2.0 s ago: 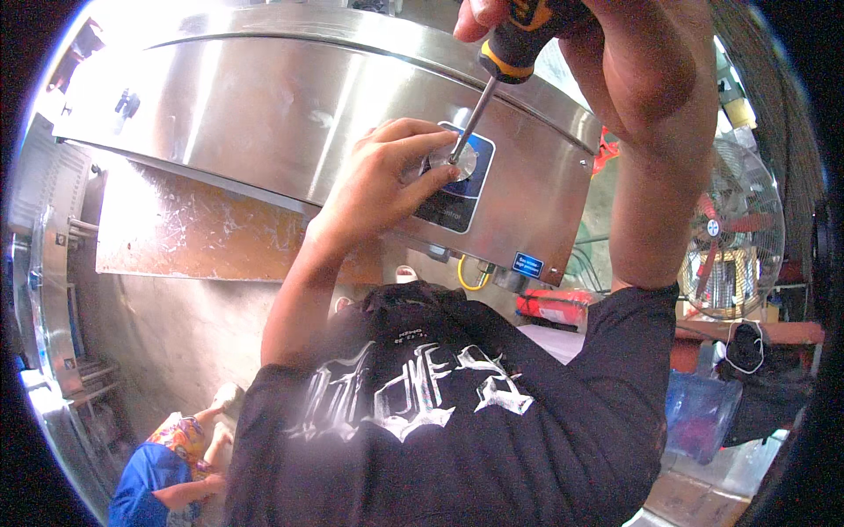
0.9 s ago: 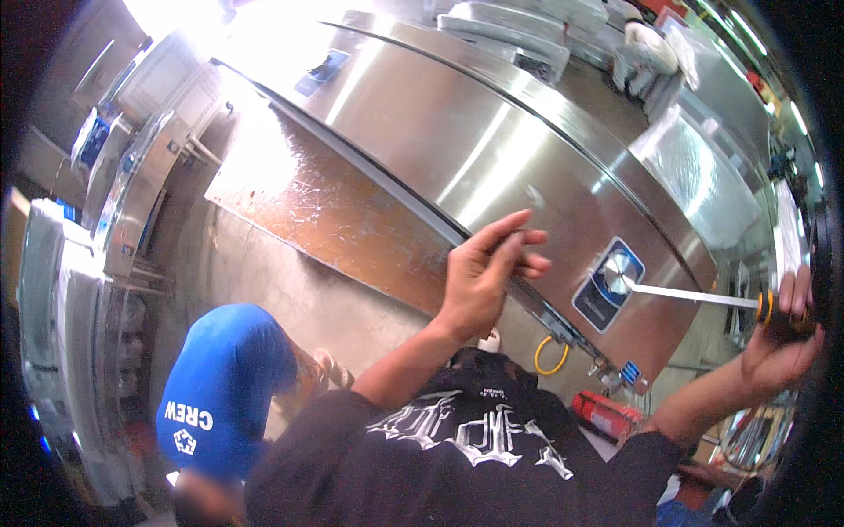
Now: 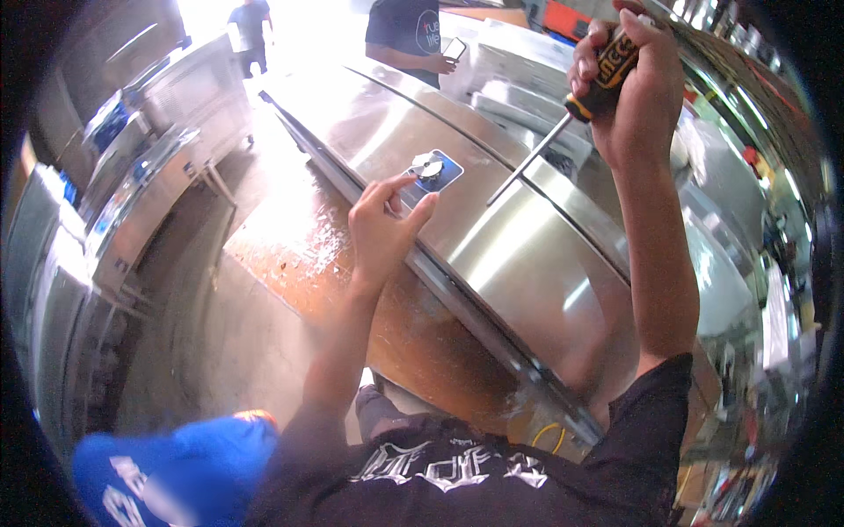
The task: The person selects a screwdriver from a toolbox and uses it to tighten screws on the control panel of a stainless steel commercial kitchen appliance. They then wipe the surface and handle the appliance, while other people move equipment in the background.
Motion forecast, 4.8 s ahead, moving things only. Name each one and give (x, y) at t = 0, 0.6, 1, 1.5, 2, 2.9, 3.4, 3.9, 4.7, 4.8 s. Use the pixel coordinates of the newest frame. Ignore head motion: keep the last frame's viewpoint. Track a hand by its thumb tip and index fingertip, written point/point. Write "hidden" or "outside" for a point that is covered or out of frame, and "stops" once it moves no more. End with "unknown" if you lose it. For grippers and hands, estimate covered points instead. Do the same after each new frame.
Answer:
black and yellow screwdriver: (580, 105) (469, 97) (468, 101) (414, 90) (409, 85) (415, 77) (433, 77) (405, 63) (418, 77) (413, 82)
left hand: (428, 199)/(410, 178) (447, 186)/(438, 162) (446, 185)/(438, 159) (450, 186)/(439, 164) (454, 187)/(442, 165) (446, 184)/(437, 156) (445, 153)/(447, 150) (444, 159)/(451, 154) (444, 158)/(449, 159) (443, 160)/(446, 160)
right hand: (640, 16)/(616, 40) (506, 35)/(517, 29) (509, 38)/(515, 32) (449, 35)/(447, 20) (425, 31)/(445, 28) (433, 58)/(441, 32) (430, 27)/(459, 16) (414, 25)/(417, 12) (429, 19)/(413, 17) (409, 21)/(439, 2)

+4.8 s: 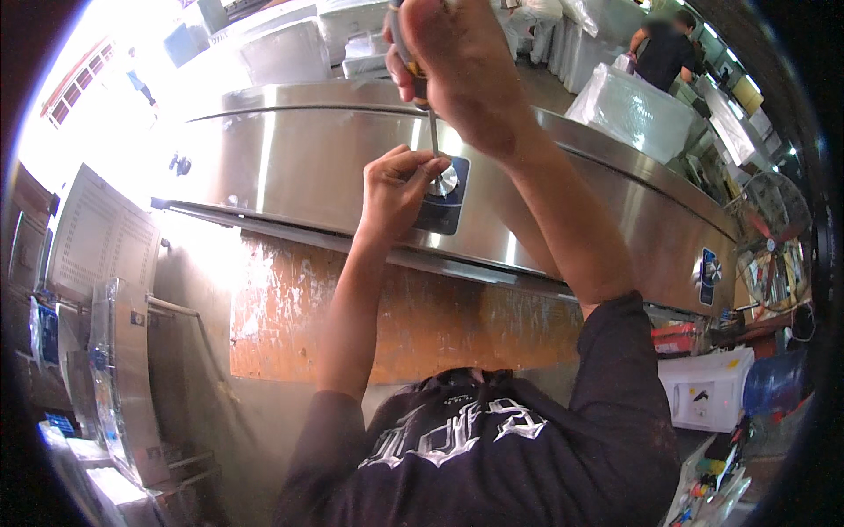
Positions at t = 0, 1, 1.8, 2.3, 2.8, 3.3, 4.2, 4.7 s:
black and yellow screwdriver: (422, 92) (408, 101) (403, 83) (417, 97) (390, 57) (397, 53) (461, 59) (532, 55)
left hand: (441, 161)/(440, 159) (447, 169)/(431, 170) (441, 172)/(437, 166) (437, 166)/(436, 158) (437, 168)/(433, 171) (441, 165)/(429, 169) (412, 160)/(416, 151) (441, 198)/(420, 175)
right hand: outside (383, 12)/(343, 4) (384, 14)/(354, 41) (414, 53)/(361, 71) (356, 80)/(354, 54) (356, 65)/outside outside outside

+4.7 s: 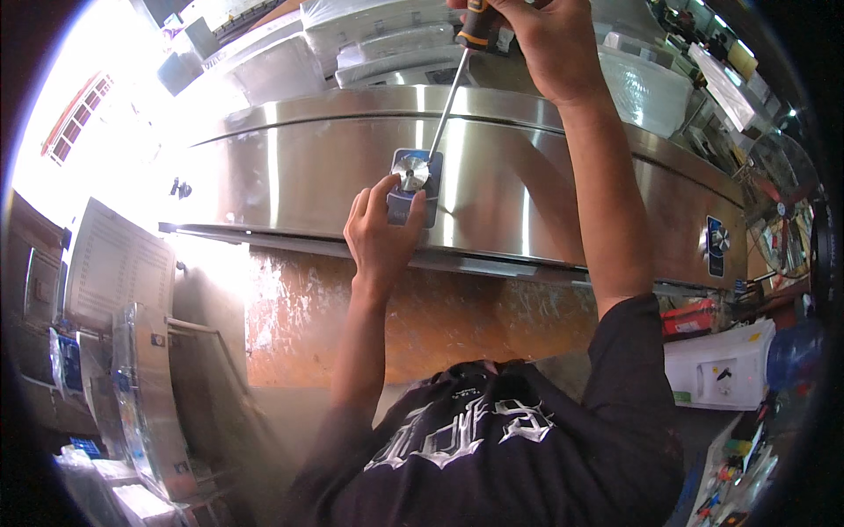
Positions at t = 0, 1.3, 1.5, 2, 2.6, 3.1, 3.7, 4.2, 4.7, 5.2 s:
black and yellow screwdriver: (472, 37) (711, 225) (736, 240) (757, 264) (791, 278) (780, 246) (783, 248) (776, 238) (751, 194) (745, 195)
left hand: (419, 194)/(396, 174) (588, 231)/(596, 239) (648, 237)/(654, 237) (682, 245)/(692, 259) (697, 242)/(707, 258) (693, 225)/(707, 240) (692, 232)/(703, 258) (694, 236)/(704, 260) (699, 242)/(708, 263) (715, 258)/(712, 241)
right hand: outside (750, 220)/(742, 205) (772, 237)/(766, 221) (792, 272)/(788, 240) (815, 279)/(816, 248) (809, 254)/(800, 219) (812, 244)/(807, 225) (805, 234)/(804, 211) (769, 169)/(765, 163) (761, 174)/(756, 172)

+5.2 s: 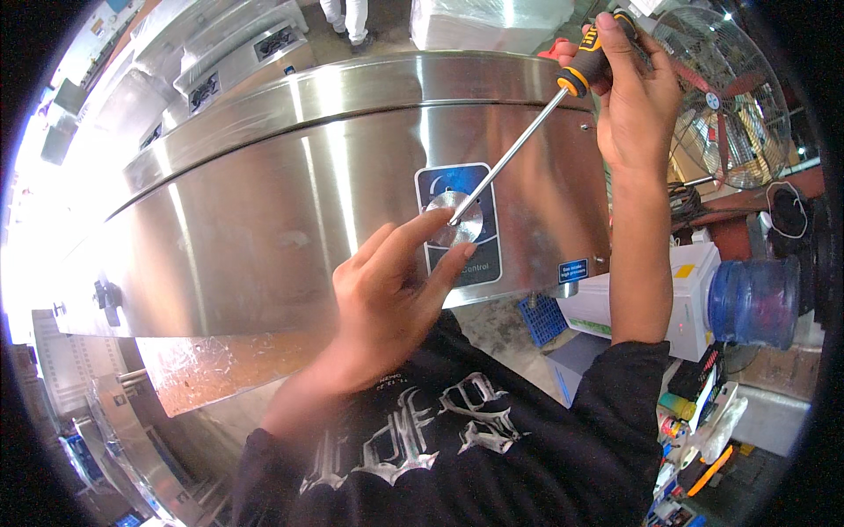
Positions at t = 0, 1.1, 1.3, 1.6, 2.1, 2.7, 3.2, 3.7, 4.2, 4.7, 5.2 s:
black and yellow screwdriver: (572, 82) (581, 96) (580, 66) (536, 22) (285, 213) outside (532, 434) (537, 416) (531, 443) (544, 477) (579, 480)
left hand: (457, 249)/(439, 218) (429, 232)/(422, 223) (323, 265)/(323, 267) (231, 376)/(242, 385) (230, 351)/(227, 348) (239, 347)/(237, 342) (227, 326)/(225, 318) (407, 404)/(452, 410) (589, 389)/(589, 400) (646, 411)/(650, 408) (635, 398)/(650, 396)
right hand: (607, 26)/(601, 26) (626, 44)/(617, 49) (630, 7)/(612, 12) outside (128, 117)/(221, 44) outside (566, 451)/(560, 438) (550, 421)/(544, 416) (549, 449)/(544, 445) (557, 483)/(550, 477) (591, 483)/(585, 478)

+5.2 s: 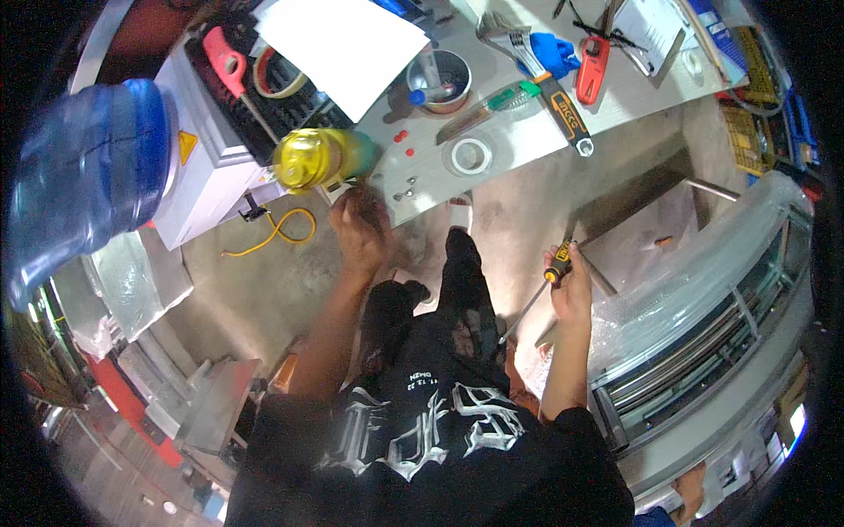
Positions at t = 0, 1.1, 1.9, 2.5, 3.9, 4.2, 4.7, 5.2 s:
black and yellow screwdriver: (553, 273) (554, 271) (275, 412) (322, 508) outside outside outside outside
left hand: (379, 206)/(363, 192) (396, 217)/(346, 206) (327, 394)/(332, 392) (398, 461)/(402, 457) (445, 516)/(445, 513) outside outside outside
right hand: (576, 246)/(564, 246) (572, 242)/(563, 242) (229, 428)/(210, 393) (327, 511)/(314, 506) outside outside outside outside

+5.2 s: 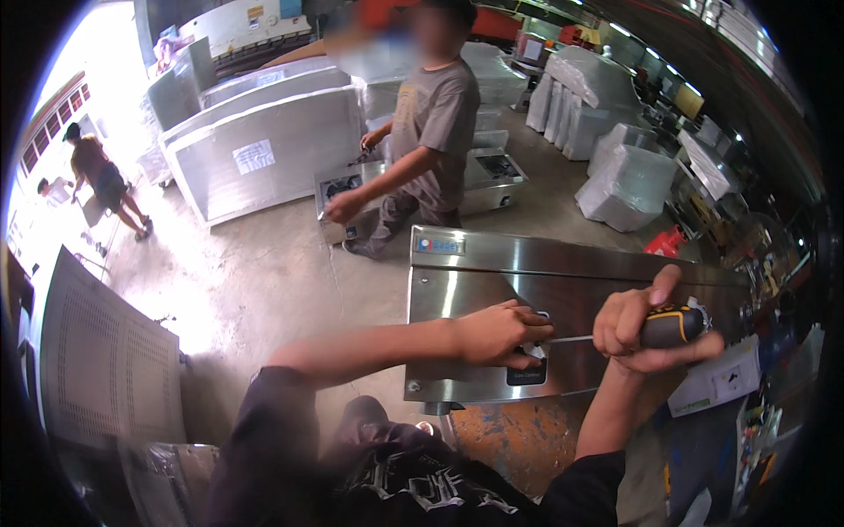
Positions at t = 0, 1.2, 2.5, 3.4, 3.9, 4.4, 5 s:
black and yellow screwdriver: (633, 332) (636, 308) (625, 303) (635, 302) (613, 302) (601, 260) (628, 317)
left hand: (529, 365)/(552, 331) (540, 363)/(554, 338) (544, 352)/(540, 342) (545, 350)/(544, 342) (533, 348)/(543, 340) (511, 339)/(526, 308) (532, 351)/(534, 340)
right hand: (716, 342)/(660, 295) (688, 328)/(671, 260) (710, 312)/(670, 232) (697, 312)/(666, 227) (668, 291)/(639, 241) (613, 294)/(593, 225) (683, 335)/(661, 255)

